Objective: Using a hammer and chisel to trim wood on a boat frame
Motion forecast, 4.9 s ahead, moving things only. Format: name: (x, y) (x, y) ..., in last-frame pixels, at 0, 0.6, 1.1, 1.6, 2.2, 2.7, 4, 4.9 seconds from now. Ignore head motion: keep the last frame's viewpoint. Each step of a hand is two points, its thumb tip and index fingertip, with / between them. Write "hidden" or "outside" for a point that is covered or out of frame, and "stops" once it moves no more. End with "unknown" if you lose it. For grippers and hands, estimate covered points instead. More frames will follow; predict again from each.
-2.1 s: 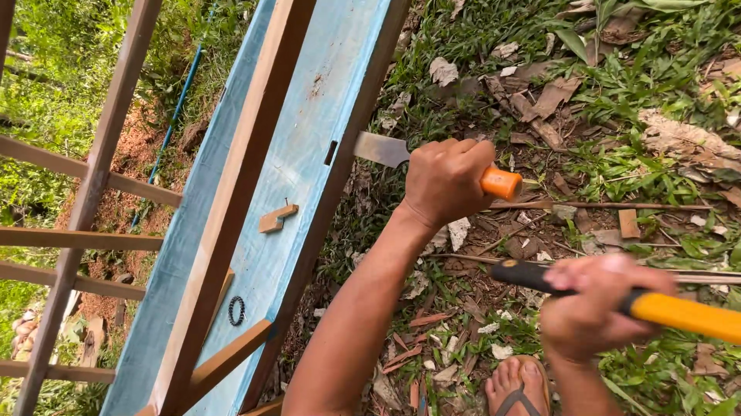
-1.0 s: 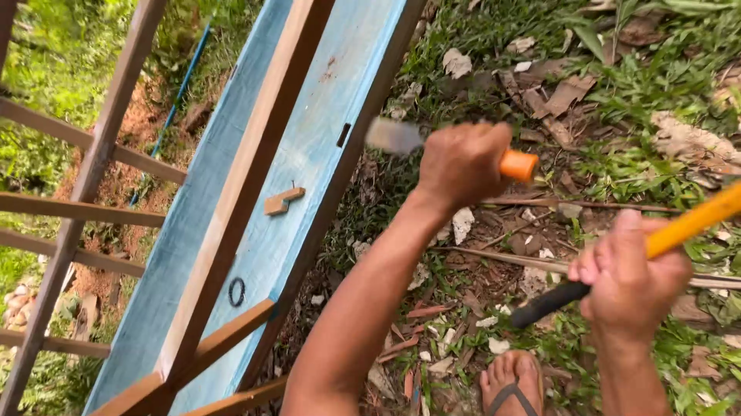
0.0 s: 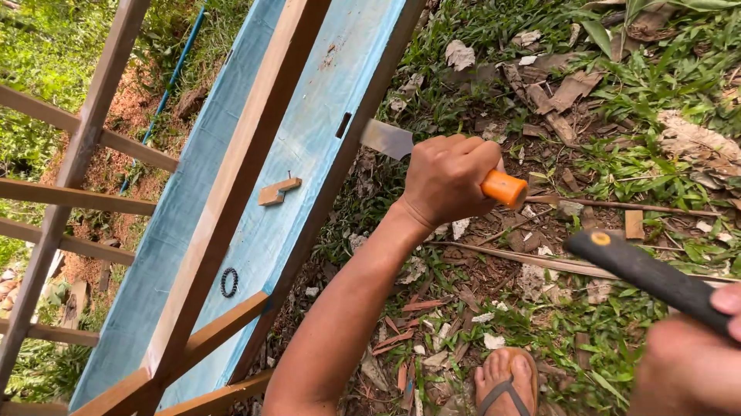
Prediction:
chisel with orange handle: (442, 163) (441, 164) (432, 182) (430, 185) (426, 176) (436, 181) (446, 150) (431, 202)
claw hammer with yellow and black handle: (602, 281) (566, 253) (636, 313) (666, 309) (681, 317) (524, 264) (523, 326) (585, 344)
left hand: (505, 167)/(483, 175) (502, 161)/(491, 162) (485, 180)/(471, 192) (478, 184)/(467, 197) (474, 183)/(464, 195) (483, 170)/(469, 189) (507, 133)/(486, 155) (475, 198)/(469, 215)

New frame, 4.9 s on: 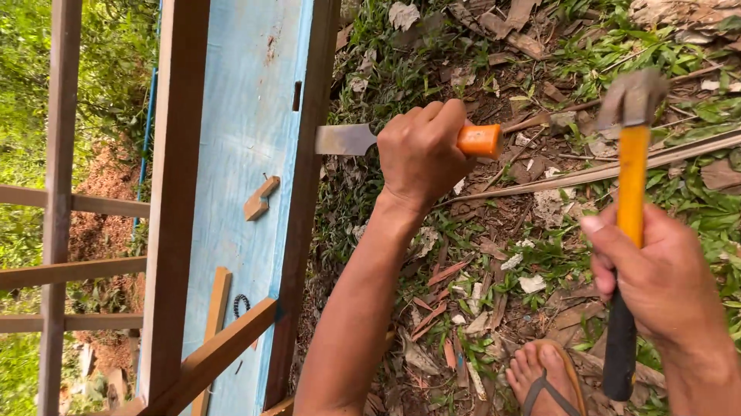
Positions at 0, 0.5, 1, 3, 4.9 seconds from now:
chisel with orange handle: (408, 140) (405, 151) (407, 149) (399, 173) (387, 194)
claw hammer with yellow and black handle: (629, 237) (491, 242) (589, 265) (723, 281) (500, 276)
left hand: (453, 119)/(452, 138) (458, 139)/(449, 148) (457, 126)/(448, 149) (449, 152)/(440, 174) (442, 179)/(431, 192)
right hand: (586, 225)/(597, 236) (483, 236)/(476, 250) (595, 283)/(584, 262) (705, 305)/(738, 338) (480, 277)/(488, 300)

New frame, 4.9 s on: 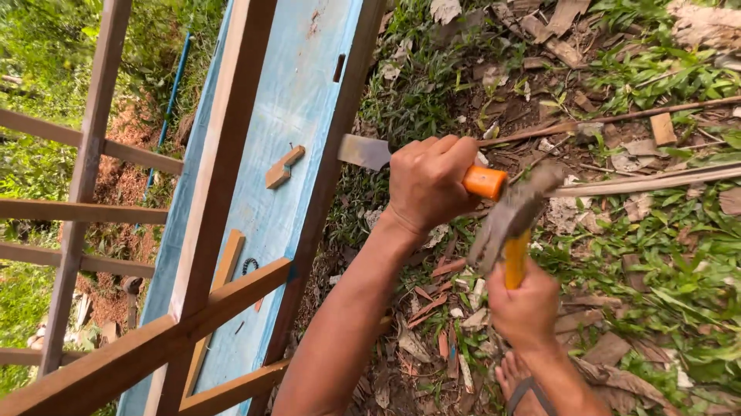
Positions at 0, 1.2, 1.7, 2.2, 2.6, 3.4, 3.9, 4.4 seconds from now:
chisel with orange handle: (421, 166) (418, 176) (428, 148) (416, 195) (413, 207) (404, 204) (408, 202) (403, 207)
claw hammer with yellow and black handle: (514, 266) (694, 300) (547, 266) (662, 303) (515, 291) (615, 324) (523, 257) (516, 278)
left hand: (477, 159)/(465, 169) (467, 166)/(457, 185) (474, 126)/(468, 140) (474, 187)/(458, 203) (463, 194)/(450, 214) (453, 191)/(442, 216) (454, 193)/(444, 212) (469, 206)/(457, 187)
right hand: (493, 264)/(498, 287) (676, 280)/(691, 332) (510, 252)/(521, 272) (619, 261)/(626, 287) (495, 276)/(520, 283) (568, 285)/(565, 299) (493, 247)/(505, 258) (509, 252)/(510, 264)

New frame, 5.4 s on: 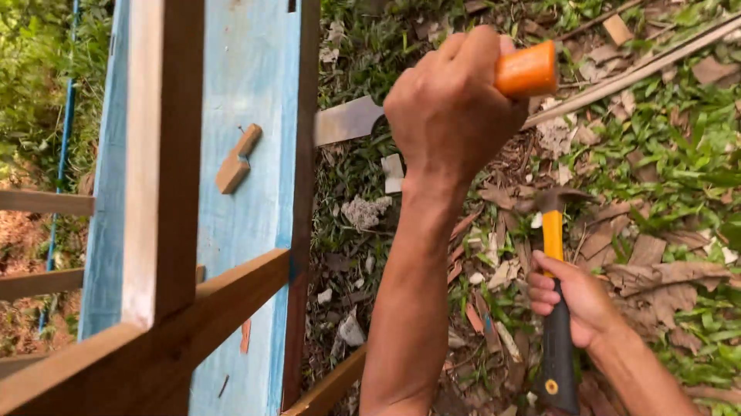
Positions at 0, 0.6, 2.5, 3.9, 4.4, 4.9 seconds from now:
chisel with orange handle: (434, 98) (434, 139) (440, 158) (442, 206) (449, 198) (438, 199)
claw hammer with yellow and black handle: (556, 289) (579, 280) outside (547, 289) (598, 265) (715, 291)
left hand: (505, 59)/(485, 85) (498, 94)/(493, 124) (497, 132)/(493, 155) (506, 182)/(497, 203) (505, 172)/(502, 199) (501, 170)/(494, 197)
right hand: (536, 256)/(542, 267) (552, 254)/(553, 265) (723, 225)/(714, 238) (515, 293)/(531, 323) (542, 244)/(547, 256) (675, 263)/(650, 291)

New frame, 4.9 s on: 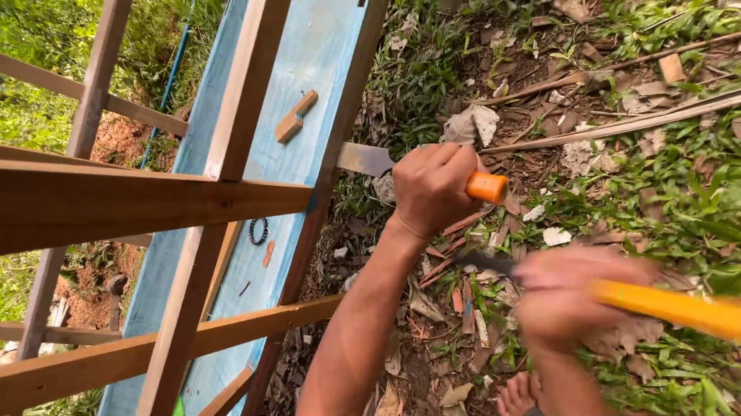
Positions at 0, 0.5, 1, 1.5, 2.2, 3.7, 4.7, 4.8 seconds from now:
chisel with orange handle: (421, 172) (427, 164) (419, 196) (415, 193) (412, 214) (411, 217) (396, 247) (398, 248)
claw hammer with yellow and black handle: (614, 294) (529, 261) (643, 324) (668, 300) (552, 274) (549, 289) (606, 338) (485, 322)
left hand: (475, 161)/(465, 181) (475, 150)/(468, 167) (467, 186)/(458, 205) (462, 181)/(454, 202) (463, 202)/(452, 224) (469, 200)/(452, 222) (446, 231)/(429, 259) (448, 233)/(432, 261)
right hand: (590, 266)/(567, 284) (492, 264)/(503, 284) (591, 275)/(591, 295) (692, 274)/(653, 307) (512, 270)/(525, 297) (510, 268)/(522, 299) (577, 337)/(586, 341) (503, 320)/(488, 332)

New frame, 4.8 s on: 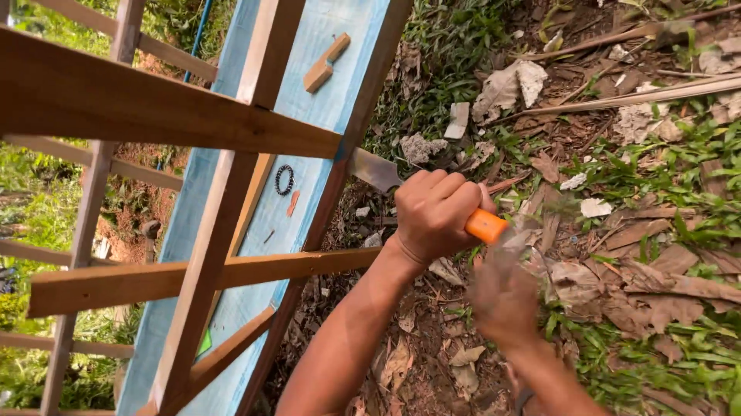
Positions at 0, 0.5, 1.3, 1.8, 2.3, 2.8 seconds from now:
chisel with orange handle: (427, 196) (428, 177) (444, 163) (439, 169) (436, 166) (505, 81)
claw hammer with yellow and black handle: (509, 283) (513, 274) (584, 241) (661, 242) (522, 271) (626, 239)
left hand: (484, 184)/(463, 212) (486, 157)/(472, 182) (503, 157)/(488, 177) (499, 167)/(483, 188) (488, 152)/(476, 170) (599, 39)/(571, 60)
right hand: (529, 283)/(511, 294) (488, 272)/(489, 293) (547, 235)/(546, 264) (602, 222)/(614, 251) (502, 253)/(512, 276) (585, 238)/(598, 261)

